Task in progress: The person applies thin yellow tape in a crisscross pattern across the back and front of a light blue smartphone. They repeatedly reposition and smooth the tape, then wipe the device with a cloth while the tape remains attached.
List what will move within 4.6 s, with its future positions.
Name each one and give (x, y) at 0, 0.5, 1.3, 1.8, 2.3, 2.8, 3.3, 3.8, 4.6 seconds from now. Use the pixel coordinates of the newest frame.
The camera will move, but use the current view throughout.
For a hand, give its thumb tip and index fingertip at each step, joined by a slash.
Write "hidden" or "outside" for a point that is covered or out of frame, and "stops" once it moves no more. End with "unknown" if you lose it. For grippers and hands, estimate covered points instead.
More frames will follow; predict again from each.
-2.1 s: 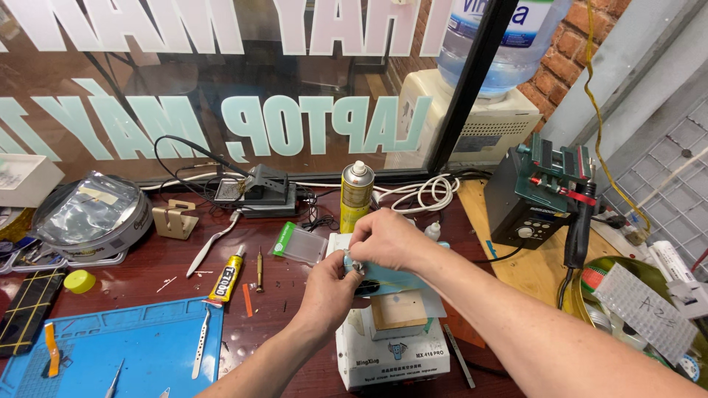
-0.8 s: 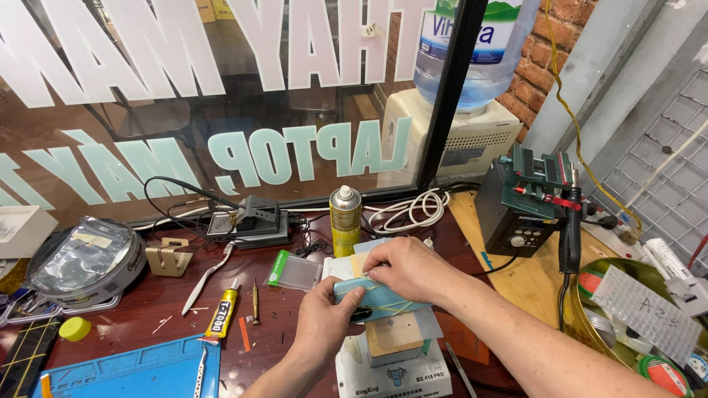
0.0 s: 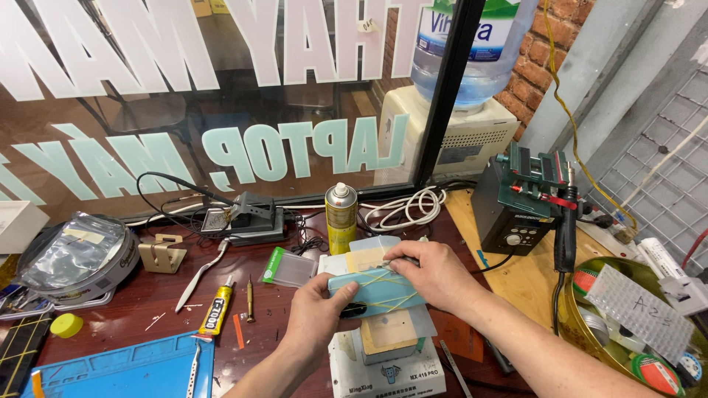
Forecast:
light blue smartphone with yellow strips: (376, 292) (371, 277) (386, 275) (385, 273) (384, 271) (369, 268) (387, 267) (378, 266) (373, 264)
small gray wiping cloth: (394, 266) (381, 261) (396, 256) (411, 252) (425, 244) (428, 243) (425, 213) (418, 221) (366, 227)
left hand: (353, 285)/(354, 288) (358, 283)/(344, 257) (392, 273)/(384, 265) (393, 271)/(383, 264) (392, 267)/(382, 261) (374, 248)/(366, 254) (382, 239)/(384, 252) (372, 242)/(379, 250) (367, 252)/(371, 253)
right hand: (393, 264)/(388, 256) (388, 261)/(383, 254) (411, 259)/(405, 253) (419, 256)/(413, 252) (440, 242)/(437, 237) (447, 243)/(440, 238) (436, 214)/(427, 212) (427, 216)/(420, 216) (372, 235)/(371, 228)

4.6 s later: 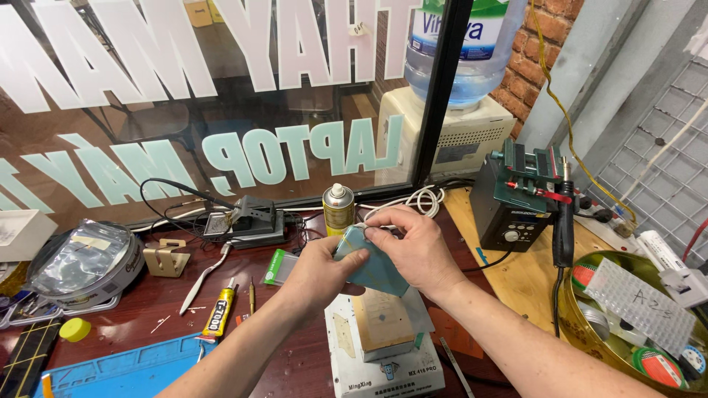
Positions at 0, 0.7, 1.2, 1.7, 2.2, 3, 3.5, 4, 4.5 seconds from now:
light blue smartphone with yellow strips: (372, 263) (363, 271) (363, 274) (362, 277) (362, 279) (370, 299) (367, 307) (371, 308) (378, 306)
small gray wiping cloth: (364, 227) (358, 245) (387, 257) (389, 261) (386, 253) (401, 266) (390, 275) (378, 284) (346, 301)
left hand: (366, 251)/(370, 252) (351, 267)/(353, 257) (349, 272)/(351, 263) (347, 277)/(348, 268) (346, 279)/(349, 269) (348, 297)/(355, 294) (342, 290)/(355, 299) (355, 303)/(362, 307) (355, 304)/(362, 305)
right hand: (370, 235)/(369, 228) (372, 247)/(369, 241) (389, 250)/(385, 243) (391, 253)/(388, 248) (395, 253)/(394, 249) (408, 257)/(402, 251) (377, 294)/(383, 291) (383, 283)/(385, 282) (353, 291)/(355, 291)

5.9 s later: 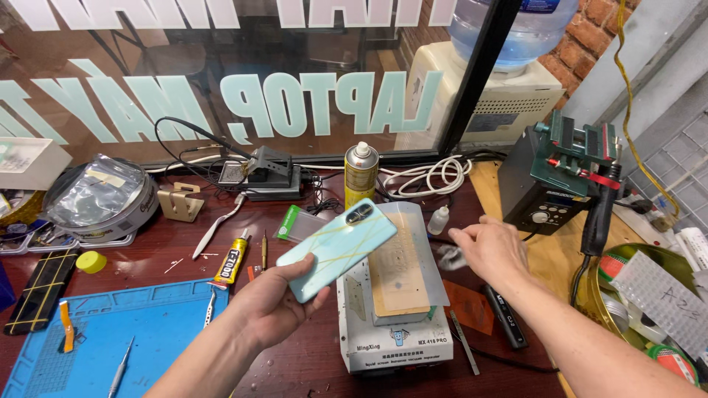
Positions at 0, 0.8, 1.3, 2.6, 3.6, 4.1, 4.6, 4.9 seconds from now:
light blue smartphone with yellow strips: (336, 250) (373, 210) (368, 209) (375, 206) (374, 207) (369, 195) (340, 220) (341, 219)
small gray wiping cloth: (450, 258) (450, 268) (450, 281) stops
left hand: (310, 257)/(319, 255) (391, 239)/(359, 190) (399, 235)/(354, 184) (357, 190)/(366, 182) (365, 206)/(370, 197) (319, 204)/(329, 189) (325, 213)/(331, 212) (296, 192)/(315, 198)
right hand: (450, 228)/(457, 229) (408, 141)/(377, 142) (394, 158)/(373, 155) (353, 254)/(383, 201) (390, 189)/(381, 174) (396, 189)/(390, 176) (381, 220)/(375, 199) (383, 229)/(370, 211)

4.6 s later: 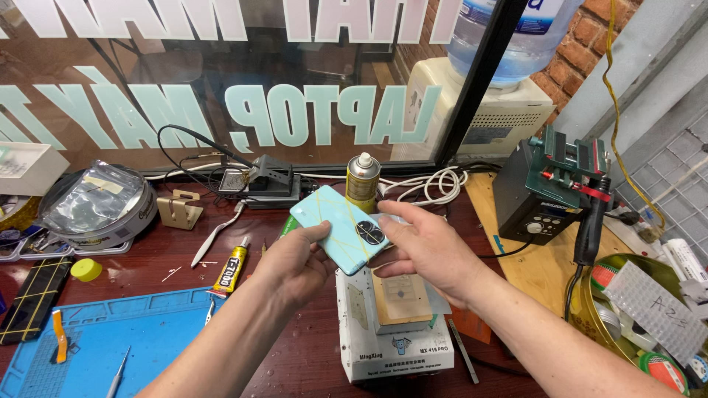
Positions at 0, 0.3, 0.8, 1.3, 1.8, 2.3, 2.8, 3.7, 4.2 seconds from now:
light blue smartphone with yellow strips: (340, 229) (341, 228) (358, 237) (374, 239) (378, 238) (375, 231) (372, 238) (336, 217) (299, 230)
left hand: (325, 222)/(330, 221) (297, 201)/(315, 207) (313, 205)/(327, 206) (336, 211)/(346, 206) (339, 216)/(350, 210) (318, 213)/(338, 213) (317, 214)/(335, 221) (286, 184)/(302, 196) (251, 213)/(268, 218)
right hand: (383, 229)/(376, 209) (384, 238)/(370, 220) (397, 244)/(382, 246) (411, 231)/(398, 235) (417, 230)/(405, 233) (436, 200)/(408, 209) (427, 209)/(406, 219) (390, 205)/(378, 232) (356, 203)/(344, 229)

